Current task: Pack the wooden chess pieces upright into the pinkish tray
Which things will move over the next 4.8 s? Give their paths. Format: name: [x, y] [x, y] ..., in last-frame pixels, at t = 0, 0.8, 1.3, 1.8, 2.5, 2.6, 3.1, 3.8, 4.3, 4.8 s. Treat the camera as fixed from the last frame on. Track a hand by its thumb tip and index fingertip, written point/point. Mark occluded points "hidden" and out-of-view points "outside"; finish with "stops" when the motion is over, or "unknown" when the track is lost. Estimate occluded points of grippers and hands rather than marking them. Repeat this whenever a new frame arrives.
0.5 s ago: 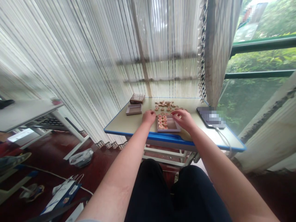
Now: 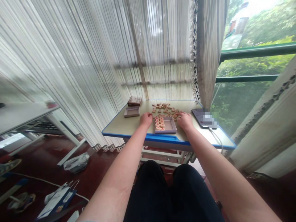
round wooden chess piece with red character: hidden hidden hidden hidden [168, 115] [167, 117] [166, 123] [163, 125] stops

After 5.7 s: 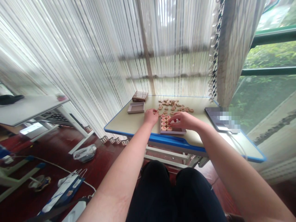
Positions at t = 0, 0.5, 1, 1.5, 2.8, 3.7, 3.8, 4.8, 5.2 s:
left hand: [157, 113]/[157, 112] [157, 113]/[157, 113] [157, 113]/[157, 113] [155, 111]/[157, 111] [160, 104]/[161, 103] [160, 105]/[159, 107] [160, 105]/[159, 106] [163, 102]/[162, 100] [163, 100]/[161, 101]
right hand: [172, 124]/[169, 123] [172, 118]/[170, 117] [177, 112]/[175, 111] [188, 110]/[190, 109] [176, 100]/[176, 97] [170, 105]/[169, 105] [172, 106]/[169, 106] [168, 106]/[166, 105] [166, 102]/[164, 98]

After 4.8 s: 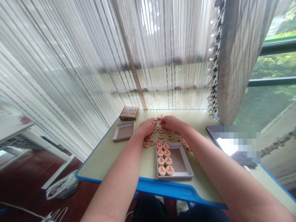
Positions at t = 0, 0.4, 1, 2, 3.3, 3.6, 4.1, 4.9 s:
left hand: [157, 122]/[155, 118] [156, 120]/[154, 119] [151, 121]/[152, 119] [148, 123]/[151, 123] [149, 124]/[152, 121] [150, 126]/[154, 123] [150, 126]/[155, 122] [153, 126]/[153, 121]
right hand: [164, 126]/[161, 125] [161, 121]/[157, 116] [157, 121]/[155, 120] [166, 123]/[166, 122] [166, 122]/[165, 121] [166, 123]/[166, 122] [164, 119]/[165, 118] [164, 123]/[163, 122]

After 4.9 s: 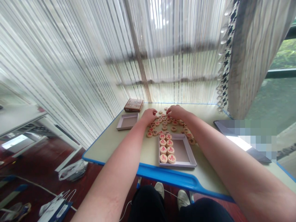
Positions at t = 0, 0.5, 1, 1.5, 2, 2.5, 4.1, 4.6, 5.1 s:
right hand: [168, 115]/[167, 114] [171, 116]/[166, 113] [174, 116]/[175, 113] [172, 116]/[168, 113] [175, 113]/[171, 110] [173, 112]/[171, 110] [176, 114]/[178, 112] unknown

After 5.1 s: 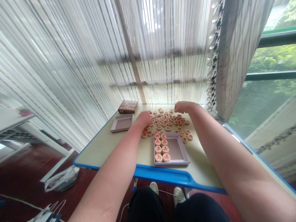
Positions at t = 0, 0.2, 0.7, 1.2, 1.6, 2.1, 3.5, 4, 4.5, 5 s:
round wooden chess piece: hidden hidden hidden hidden [181, 123] [183, 124] [177, 138] stops
left hand: [151, 116]/[151, 114] [151, 116]/[151, 114] [153, 116]/[153, 114] [154, 119]/[155, 118] [152, 119]/[153, 119] [148, 116]/[148, 114] [152, 117]/[151, 117] [151, 119]/[152, 118] [152, 121]/[156, 119] [154, 119]/[154, 117]
right hand: [174, 112]/[176, 112] [179, 118]/[181, 116] [178, 110]/[178, 107] [182, 122]/[178, 120] [183, 127]/[178, 123] [183, 126]/[182, 123] [179, 142]/[175, 140] [178, 140]/[174, 138] [177, 138]/[176, 136] [178, 133]/[177, 131]

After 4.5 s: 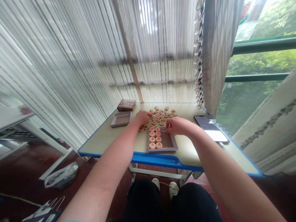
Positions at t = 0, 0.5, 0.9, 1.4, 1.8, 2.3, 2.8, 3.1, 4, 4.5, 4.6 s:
round wooden chess piece: hidden hidden [151, 115] [156, 111] [161, 110] [161, 112] [162, 112] [163, 121] [167, 132] stops
left hand: [148, 117]/[152, 116] [150, 115]/[150, 114] [150, 115]/[152, 113] [156, 112]/[153, 103] [160, 110]/[160, 104] [162, 111]/[162, 113] [160, 110]/[162, 113] [155, 108]/[156, 111] [159, 112]/[155, 105] [161, 114]/[157, 109] [161, 115]/[157, 110]
right hand: [168, 131]/[168, 130] [170, 126]/[169, 125] [167, 124]/[167, 123] [162, 118]/[161, 113] [162, 115]/[161, 109] [163, 114]/[161, 110] [163, 115]/[163, 112] [163, 122]/[165, 119] [169, 139]/[166, 136] stops

